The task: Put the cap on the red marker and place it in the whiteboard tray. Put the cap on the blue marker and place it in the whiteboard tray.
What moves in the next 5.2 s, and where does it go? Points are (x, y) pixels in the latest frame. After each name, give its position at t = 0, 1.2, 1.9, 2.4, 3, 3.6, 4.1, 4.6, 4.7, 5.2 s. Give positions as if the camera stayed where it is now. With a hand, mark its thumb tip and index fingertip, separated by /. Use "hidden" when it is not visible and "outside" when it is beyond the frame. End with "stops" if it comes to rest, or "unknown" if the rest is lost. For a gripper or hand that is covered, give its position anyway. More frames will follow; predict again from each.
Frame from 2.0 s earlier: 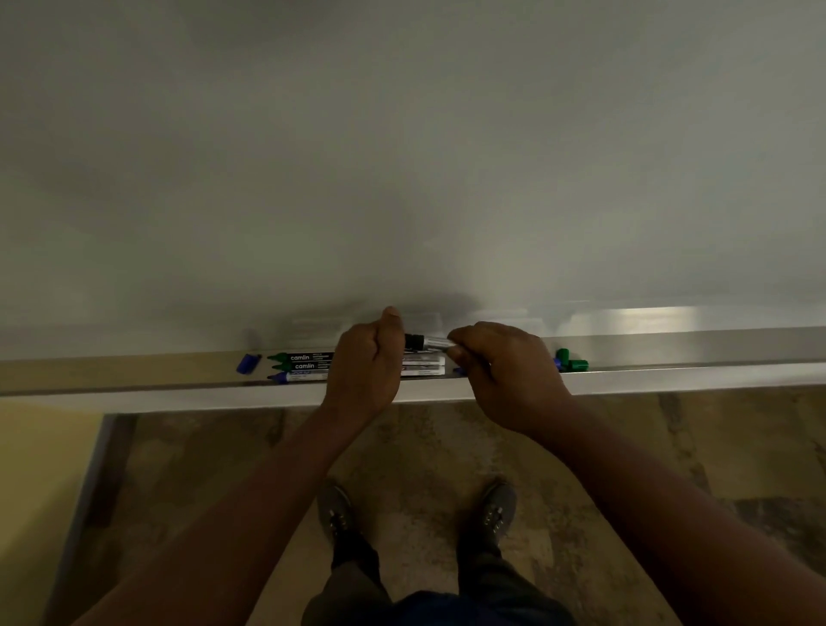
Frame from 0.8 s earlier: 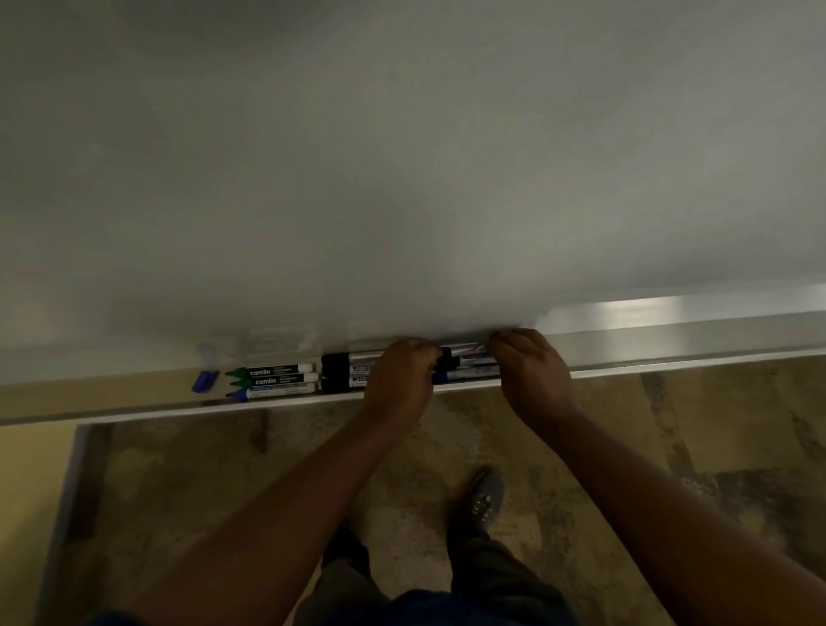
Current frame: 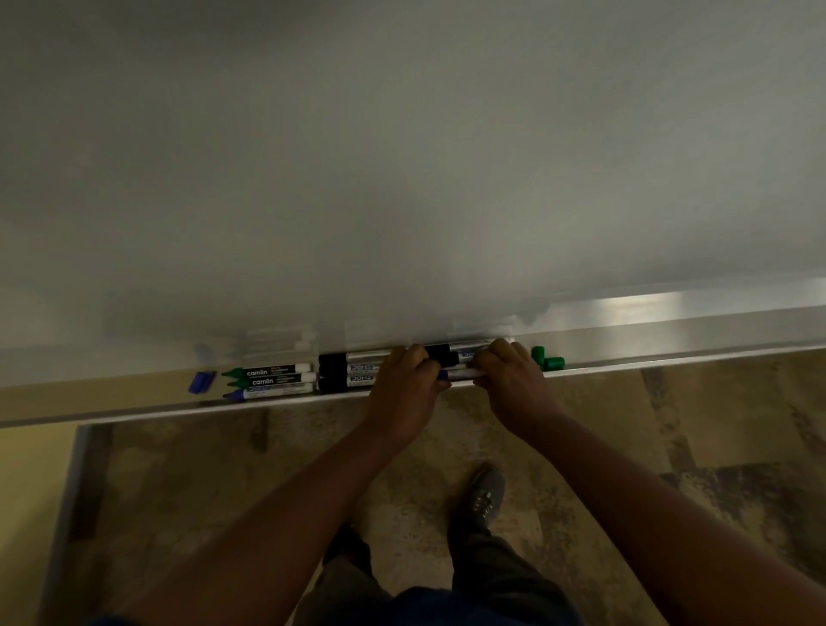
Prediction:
blue marker: (467, 373) (315, 388) (258, 380) (288, 384) (356, 388) (454, 367) (478, 368) stops
blue marker cap: (201, 382) (200, 381) (218, 377) (253, 381) (330, 385) hidden hidden hidden hidden hidden
left hand: (442, 385)/(432, 380) (198, 394)/(199, 380) (213, 385)/(218, 361) (241, 377)/(265, 370) (312, 359)/(331, 397) (401, 384)/(429, 358) (438, 396)/(451, 373) (430, 405)/(454, 372) (428, 402)/(453, 369) (423, 395)/(450, 361)
right hand: (481, 386)/(475, 368) (351, 395)/(334, 372) (297, 380)/(290, 355) (310, 384)/(307, 362) (362, 395)/(369, 378) (487, 375)/(481, 354) (535, 371)/(528, 360) (532, 375)/(528, 361) (533, 375)/(530, 361) (530, 366)/(526, 352)

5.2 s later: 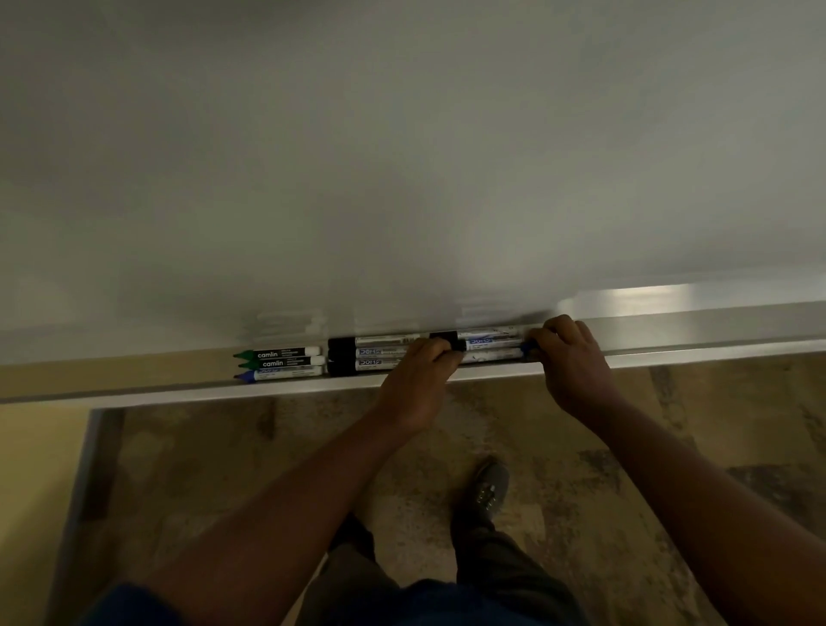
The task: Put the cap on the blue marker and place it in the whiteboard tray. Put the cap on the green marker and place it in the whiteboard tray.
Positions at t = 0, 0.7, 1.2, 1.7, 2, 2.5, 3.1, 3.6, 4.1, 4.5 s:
blue marker: (280, 374) (280, 374) (262, 375) (254, 380) (258, 382) (233, 375) (268, 371) (263, 351) (274, 362) (274, 362)
blue marker cap: (529, 348) (296, 368) (205, 385) (194, 387) (216, 384) (211, 376) (246, 372) (226, 358) (237, 365) (237, 365)
green marker: (283, 363) (283, 363) (283, 363) (283, 363) (283, 363) (283, 363) (283, 363) (283, 363) (286, 373) (308, 372)
left hand: (430, 380)/(457, 347) (282, 361)/(293, 360) (189, 378)/(202, 378) (177, 380)/(194, 380) (194, 374)/(211, 375) (171, 349)/(222, 386) (229, 355)/(249, 375) (217, 352)/(206, 354) (223, 367)/(219, 362) (220, 382)/(222, 370)
right hand: (537, 355)/(533, 340) (325, 375)/(315, 357) (280, 384)/(285, 371) (268, 387)/(277, 372) (274, 389)/(282, 372) (230, 375)/(246, 366) (298, 380)/(280, 359) (304, 373)/(297, 365) (297, 380)/(300, 364) (314, 380)/(319, 369)

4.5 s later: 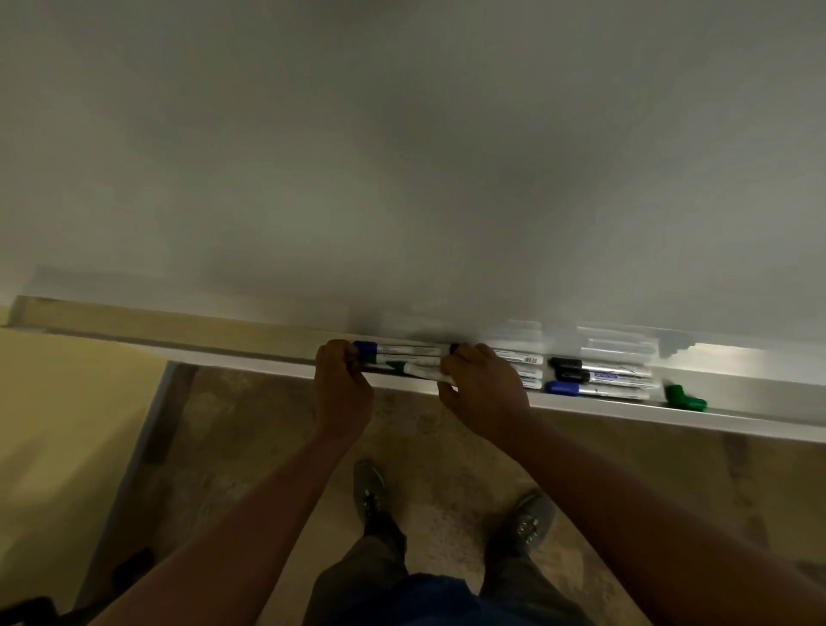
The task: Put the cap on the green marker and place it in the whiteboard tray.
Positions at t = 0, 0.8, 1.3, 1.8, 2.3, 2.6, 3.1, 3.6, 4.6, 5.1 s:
green marker: (427, 372) (759, 425) (788, 428) (727, 418) (678, 402) (660, 384) (624, 394) (580, 389) (423, 351) (396, 354)
green marker cap: (674, 394) hidden hidden (658, 385) (616, 380) (600, 368) (577, 379) (536, 372) (393, 347) (364, 349)
left hand: (348, 365)/(353, 354) (673, 397)/(678, 384) (671, 397)/(690, 399) (651, 386)/(666, 370) (594, 374)/(617, 362) (590, 357)/(598, 361) (569, 342)/(575, 393) (565, 364)/(553, 376) (372, 359)/(379, 352) (376, 383)/(379, 365)
right hand: (440, 382)/(443, 372) (739, 438)/(744, 439) (763, 439)/(766, 443) (719, 431)/(718, 423) (672, 416)/(677, 405) (662, 396)/(658, 385) (623, 400)/(615, 399) (586, 399)/(586, 393) (464, 382)/(456, 369) (426, 381)/(417, 369)

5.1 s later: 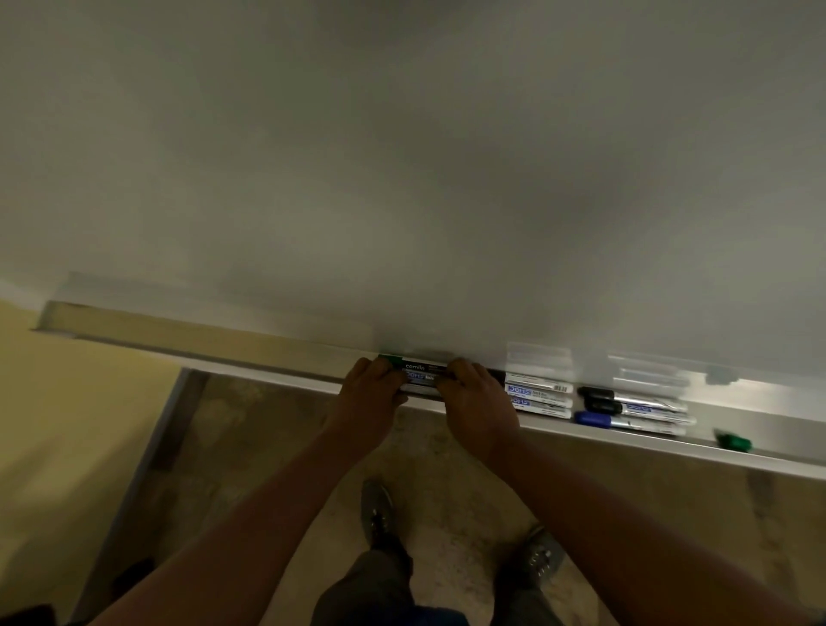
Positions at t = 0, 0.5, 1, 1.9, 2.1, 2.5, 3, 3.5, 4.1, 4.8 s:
green marker: (421, 390) (425, 390) (581, 406) (821, 480) (817, 479) (788, 470) (684, 428) (619, 414) (545, 400) (420, 366)
green marker cap: (734, 443) (734, 443) (734, 443) (741, 447) (730, 445) (698, 410) (635, 405) (581, 402) (501, 387) (379, 360)
left hand: (399, 404)/(402, 385) (405, 401)/(405, 389) (564, 406)/(566, 392) (740, 448)/(744, 446) (730, 448)/(734, 448) (719, 418)/(721, 399) (637, 395)/(635, 386) (578, 366)/(567, 415) (533, 389)/(525, 388) (394, 354)/(373, 358)
right hand: (450, 405)/(442, 392) (441, 408)/(444, 392) (594, 434)/(584, 415) (820, 492)/(805, 485) (814, 490)/(800, 482) (784, 476)/(769, 467) (677, 447)/(676, 432) (612, 428)/(614, 413) (559, 419)/(552, 398) (649, 414)/(680, 398)

